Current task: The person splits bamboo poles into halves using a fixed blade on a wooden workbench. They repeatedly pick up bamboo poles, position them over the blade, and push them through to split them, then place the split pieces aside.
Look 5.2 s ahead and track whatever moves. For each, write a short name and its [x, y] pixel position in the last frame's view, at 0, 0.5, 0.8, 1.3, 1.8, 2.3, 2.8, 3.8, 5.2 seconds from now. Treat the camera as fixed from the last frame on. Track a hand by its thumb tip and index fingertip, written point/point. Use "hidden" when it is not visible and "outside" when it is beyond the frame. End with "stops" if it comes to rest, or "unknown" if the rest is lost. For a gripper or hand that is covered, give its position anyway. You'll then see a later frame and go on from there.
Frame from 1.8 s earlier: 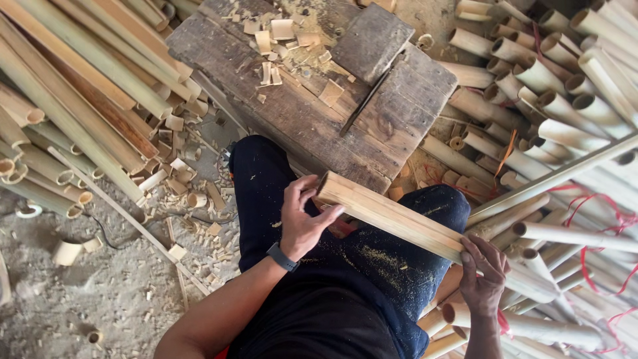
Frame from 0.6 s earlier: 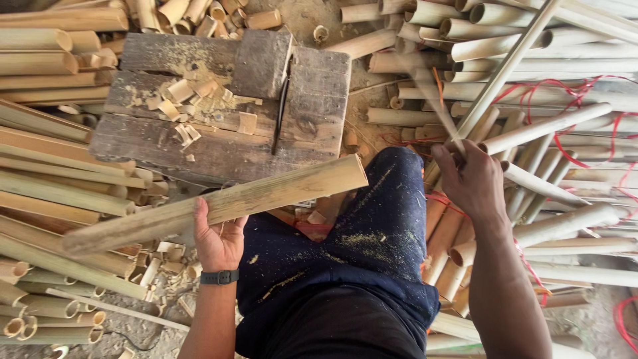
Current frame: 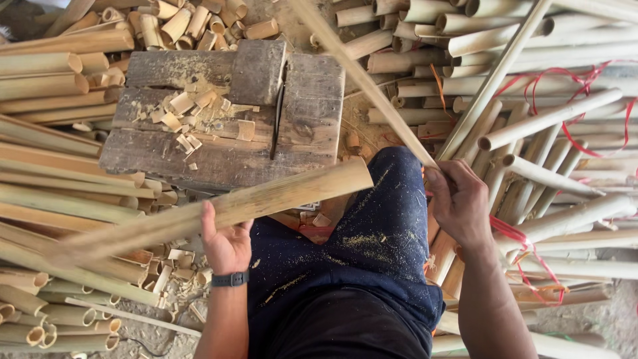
thick pale bamboo tube: [214, 212] [264, 109] [295, 86] [389, 144] [391, 178] [407, 162] [405, 155] [408, 144] [407, 138]
thin bamboo measuring stick: [364, 82] [476, 134] [374, 153] [430, 195] [441, 233] [436, 189] [436, 178] [423, 151] [414, 127]
left hand: [202, 206]/[211, 200] [253, 192]/[234, 145] [316, 166]/[318, 124] [371, 150]/[362, 100] [340, 168]/[336, 171] [349, 168]/[349, 140] [339, 158]/[350, 138] [345, 145]/[338, 120] [339, 150]/[332, 118]
right hand: [432, 171]/[434, 170] [469, 171]/[460, 181] [434, 187]/[437, 185] [440, 203]/[458, 169] [444, 219]/[461, 193] [448, 174]/[458, 155] [446, 165]/[454, 142] [444, 166]/[444, 137] [428, 163]/[441, 148]

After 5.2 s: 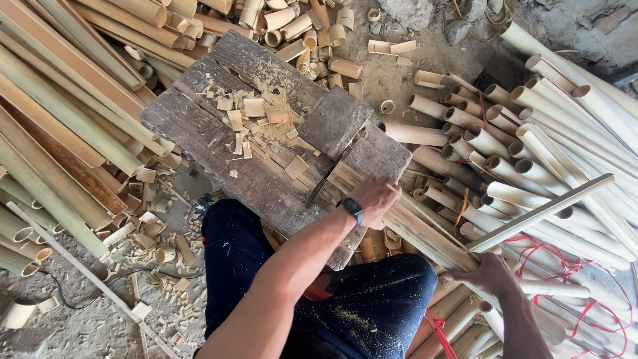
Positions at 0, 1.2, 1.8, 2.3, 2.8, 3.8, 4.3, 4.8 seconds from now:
thick pale bamboo tube: [444, 249] [332, 291] [373, 280] [355, 261] [347, 265] [139, 229] [18, 98] hidden
thin bamboo measuring stick: [449, 237] hidden [395, 274] [367, 270] [371, 278] [387, 194] [445, 252] [495, 302]
left hand: [380, 225]/[389, 193] [292, 233]/[259, 187] [279, 228]/[267, 210] [214, 218]/[208, 209] [209, 222]/[211, 204] [181, 241]/[190, 227] [166, 165]/[113, 140] [426, 287]/[434, 256]
right hand: [447, 279]/[462, 269] [463, 282]/[453, 279] [424, 289]/[410, 283] [379, 280]/[389, 269] [365, 284]/[381, 266] [389, 282]/[398, 275] unknown

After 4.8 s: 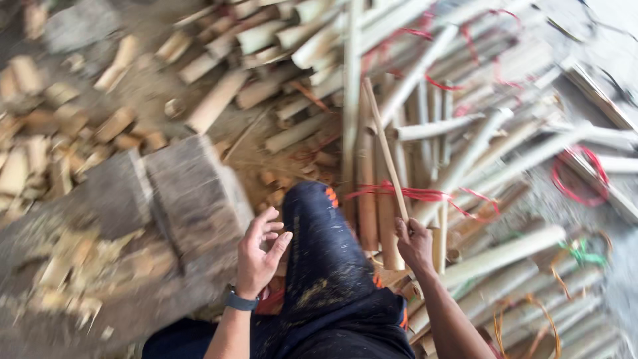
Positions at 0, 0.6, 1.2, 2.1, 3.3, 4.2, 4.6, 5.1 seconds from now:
thin bamboo measuring stick: [386, 150] [431, 154] [446, 208] [308, 307] [318, 207] [313, 181] [313, 178] [312, 174]
slim greenish bamboo pole with a node: hidden hidden hidden [273, 287] [332, 216] [318, 185] [324, 182] [325, 186]
thick grey-green bamboo tube: [464, 165] [448, 147] [385, 142] stops
left hand: [289, 234]/[272, 206] [350, 236]/[345, 224] [348, 237]/[343, 224] [158, 350]/[160, 321] [248, 253]/[240, 238] [263, 224]/[249, 202] [270, 213]/[247, 195] [274, 220]/[248, 203]
right hand: [400, 220]/[403, 230] [398, 213]/[419, 207] [430, 249]/[437, 250] [363, 283]/[354, 256] [359, 209]/[357, 198] [344, 191]/[344, 164] [343, 190]/[352, 161] [337, 174]/[357, 168]

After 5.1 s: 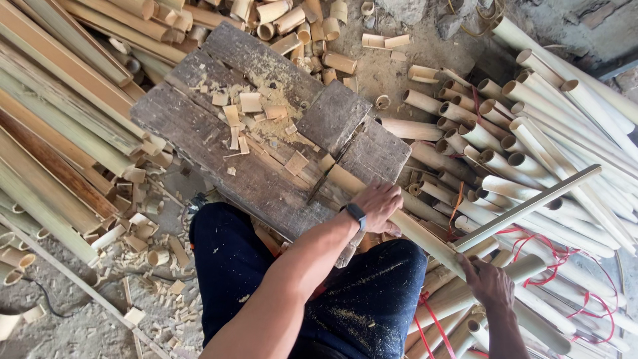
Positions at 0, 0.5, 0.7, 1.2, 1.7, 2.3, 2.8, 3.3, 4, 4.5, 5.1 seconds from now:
thin bamboo measuring stick: [434, 234] [390, 250] [390, 256] [390, 268] [397, 256] [405, 242] [423, 250] [428, 246] [429, 234] [423, 235] hidden
slim greenish bamboo pole with a node: [449, 257] [427, 290] [421, 286] [421, 288] outside [429, 267] [432, 266] [434, 257] [430, 244] [417, 242] [428, 277]
left hand: [396, 235]/[391, 204] [319, 250]/[313, 228] [310, 241]/[293, 214] [301, 239]/[294, 231] [370, 250]/[360, 223] [390, 202]/[380, 208] [384, 251]/[393, 224] [387, 238]/[399, 215] [390, 237]/[396, 209] [394, 250]/[397, 214] [366, 236]/[373, 224]
right hand: [461, 259]/[468, 269] [458, 286]/[457, 287] [445, 290]/[443, 281] [409, 295]/[402, 298] [532, 267]/[539, 263] [429, 287]/[443, 265] [442, 278]/[441, 266] [445, 274]/[447, 263] [452, 276]/[480, 272] [457, 266]/[473, 260] [465, 275]/[463, 284]

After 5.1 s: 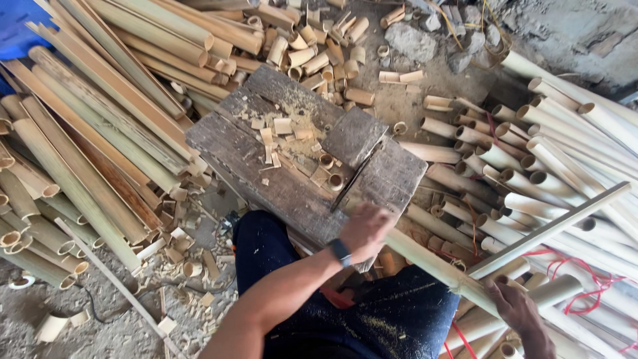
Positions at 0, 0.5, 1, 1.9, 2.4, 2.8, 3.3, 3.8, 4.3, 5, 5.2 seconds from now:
thin bamboo measuring stick: hidden hidden hidden [494, 348] outside outside outside outside outside [460, 302] [447, 318]
slim greenish bamboo pole with a node: [444, 269] [282, 142] [105, 150] stops
long pale green bamboo half-pole: hidden hidden hidden hidden outside outside outside outside [503, 329] [356, 262] [353, 267]
left hand: [384, 235]/[391, 222] [261, 263]/[246, 249] [185, 188]/[128, 185] [493, 311]/[500, 301] [505, 322]/[509, 313] [499, 320]/[503, 312] [490, 317]/[496, 309] [492, 329]/[498, 318] outside [280, 280]/[308, 247] [268, 261]/[289, 238]

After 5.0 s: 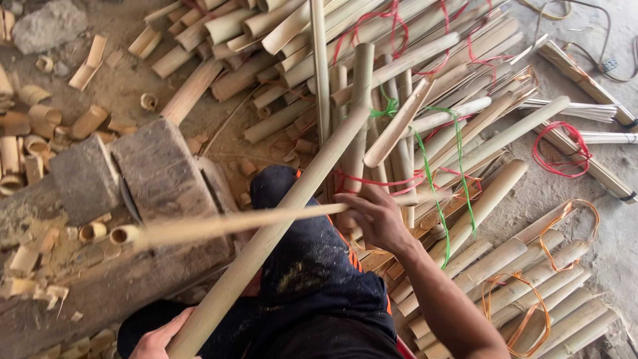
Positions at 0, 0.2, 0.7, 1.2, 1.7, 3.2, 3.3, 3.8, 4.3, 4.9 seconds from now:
thin bamboo measuring stick: [279, 216] [294, 231] [374, 222] [393, 219] [347, 190] [329, 144] [322, 139] [311, 135] [302, 129] [234, 160]
long pale green bamboo half-pole: [269, 234] [265, 244] [367, 183] [371, 180] [359, 158] [342, 129] [341, 127] [337, 131] [341, 131] [214, 110]
left hand: [193, 356]/[189, 304] [174, 356]/[169, 319] [125, 275]/[105, 260] [140, 253]/[134, 240] [152, 242]/[148, 233] [222, 189]/[220, 182] [220, 190]/[220, 182] [230, 201]/[217, 186] [236, 208]/[222, 190] [219, 209]/[209, 182]
right hand: [348, 217]/[344, 197] [306, 236]/[297, 206] [391, 189]/[377, 169] [402, 193]/[398, 173] [356, 176]/[350, 161] [338, 134]/[337, 127] [340, 135]/[340, 128] [329, 139]/[349, 124] [329, 140]/[353, 133] [286, 225]/[271, 179]

